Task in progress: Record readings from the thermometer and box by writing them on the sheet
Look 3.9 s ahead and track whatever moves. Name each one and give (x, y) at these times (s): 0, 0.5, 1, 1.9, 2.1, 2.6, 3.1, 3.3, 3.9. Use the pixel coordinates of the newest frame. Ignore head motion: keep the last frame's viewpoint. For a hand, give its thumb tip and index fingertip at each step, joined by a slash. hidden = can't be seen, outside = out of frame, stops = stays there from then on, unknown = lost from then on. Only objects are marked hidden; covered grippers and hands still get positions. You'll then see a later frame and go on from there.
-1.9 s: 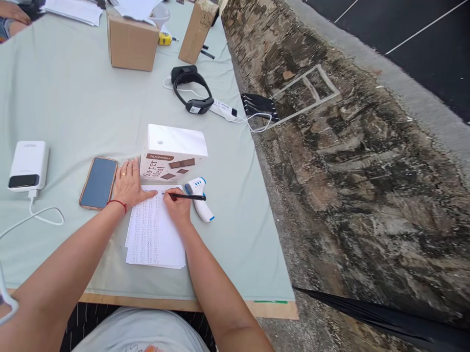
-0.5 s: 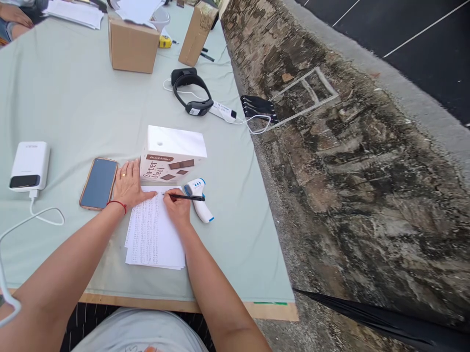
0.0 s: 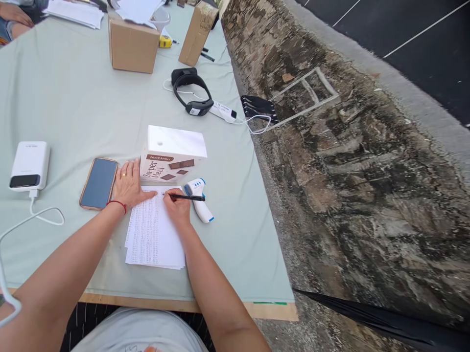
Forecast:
black pen: (184, 197) (187, 197) (188, 197) (185, 196) (188, 197) (186, 197) (194, 212) (175, 216) (159, 215)
white and blue infrared thermometer: (200, 201) (200, 201) (200, 201) (200, 201) (200, 201) (200, 201) (200, 201) (200, 201) (196, 186)
white Super Meal box: (173, 155) (173, 155) (173, 155) (173, 155) (173, 155) (173, 155) (173, 155) (170, 156) (164, 151)
left hand: (154, 192)/(139, 160) (154, 193)/(138, 160) (154, 193)/(138, 161) (154, 192)/(138, 160) (154, 193)/(137, 161) (154, 192)/(138, 161) (148, 182)/(136, 153) (147, 178)/(134, 150) (138, 166)/(135, 157)
right hand: (167, 195)/(165, 197) (167, 195)/(166, 197) (169, 195)/(167, 197) (168, 196)/(167, 197) (170, 195)/(169, 196) (169, 196)/(168, 196) (178, 194)/(172, 187) (179, 203)/(169, 192) (188, 193)/(192, 188)

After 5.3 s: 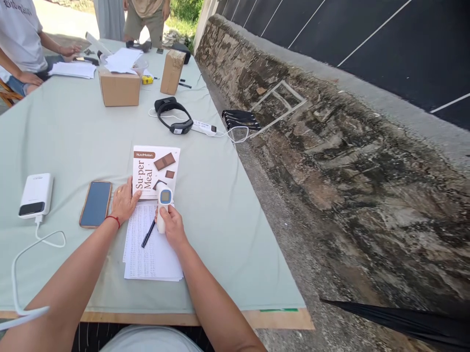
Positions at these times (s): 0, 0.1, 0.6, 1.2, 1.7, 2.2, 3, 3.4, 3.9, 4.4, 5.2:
black pen: (149, 232) (149, 232) (149, 232) (149, 232) (149, 232) (144, 226) (178, 215) (175, 215) (176, 215) stops
white and blue infrared thermometer: (164, 204) (163, 205) (172, 207) (197, 206) (183, 206) (185, 213) stops
white Super Meal box: (155, 172) (155, 172) (154, 171) (146, 166) (151, 170) (155, 173) stops
left hand: (139, 190)/(133, 177) (139, 190)/(133, 177) (141, 193)/(130, 176) (135, 189)/(125, 174) (139, 194)/(127, 175) (151, 206)/(126, 173) stops
right hand: (159, 207)/(159, 211) (159, 207)/(158, 211) (167, 209)/(165, 211) (189, 210)/(184, 211) (180, 212)/(184, 204) (163, 220)/(158, 221) (163, 211)/(164, 213) stops

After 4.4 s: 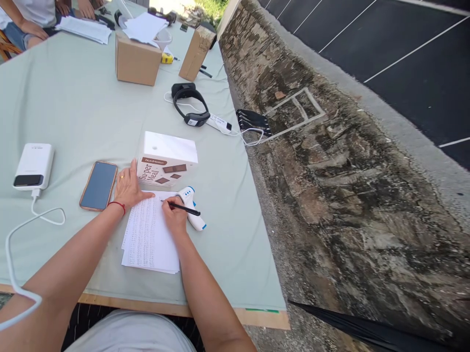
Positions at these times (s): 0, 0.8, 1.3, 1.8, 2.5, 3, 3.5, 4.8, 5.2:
black pen: (182, 207) (182, 208) (183, 208) (185, 208) (177, 217) (149, 222) stops
white and blue infrared thermometer: (192, 207) (192, 207) (192, 207) (192, 207) (192, 207) (192, 207) (187, 197) (173, 193) (172, 192)
left hand: (152, 195)/(134, 159) (152, 194)/(134, 160) (153, 194)/(134, 159) (154, 194)/(134, 159) (145, 182)/(130, 156) (141, 175)/(134, 162) stops
right hand: (166, 202)/(165, 204) (166, 202)/(166, 204) (166, 202)/(166, 205) (168, 203)/(168, 204) (167, 203)/(162, 199) (167, 215)/(159, 215) (184, 205)/(186, 203) (164, 196)/(161, 200) (163, 198)/(162, 201)

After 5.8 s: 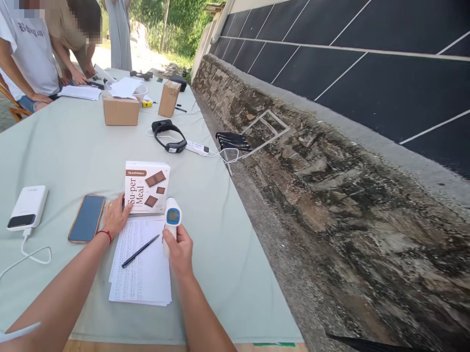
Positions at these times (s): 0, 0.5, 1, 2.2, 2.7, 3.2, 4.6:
black pen: (140, 251) (140, 251) (140, 251) (177, 232) (170, 234) stops
white and blue infrared thermometer: (172, 221) (191, 224) (183, 222) (188, 232) stops
left hand: (130, 203)/(128, 196) (131, 203)/(127, 194) (133, 204)/(126, 193) (144, 223)/(128, 191) stops
right hand: (163, 229)/(164, 223) (179, 234)/(176, 233) (179, 232)/(182, 225) (158, 228)/(158, 227) (154, 230)/(153, 232) stops

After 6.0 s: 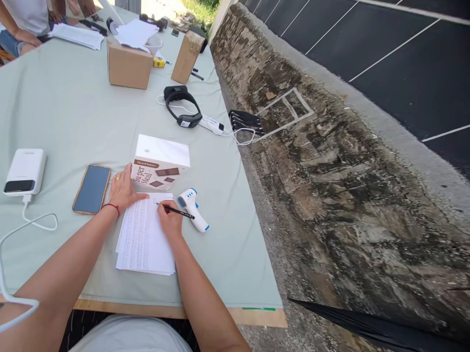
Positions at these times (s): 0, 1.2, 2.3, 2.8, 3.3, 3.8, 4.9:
black pen: (176, 210) (176, 211) (151, 221) stops
white and blue infrared thermometer: (193, 209) (193, 209) (186, 200) (177, 194) (165, 194) (166, 194) (184, 200)
white Super Meal box: (160, 162) (160, 162) hidden (154, 158) (158, 161) (158, 161) (152, 155)
right hand: (160, 205)/(158, 206) (161, 206)/(160, 207) (180, 208)/(184, 197) (172, 201)/(167, 205) (161, 197)/(158, 203) (161, 198)/(159, 202) (179, 207)/(179, 203)

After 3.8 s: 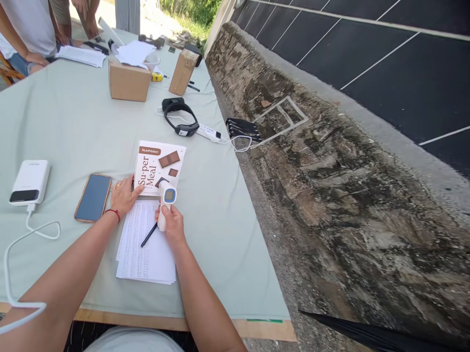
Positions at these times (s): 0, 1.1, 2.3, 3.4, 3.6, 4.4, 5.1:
black pen: (151, 231) (151, 231) (190, 213) (176, 219) stops
white and blue infrared thermometer: (167, 201) (184, 208) (192, 216) stops
left hand: (142, 185)/(137, 179) (139, 184)/(132, 172) (150, 205)/(133, 170) stops
right hand: (162, 205)/(160, 209) (179, 215)/(180, 211) (169, 215)/(170, 217) (160, 215)/(159, 216) stops

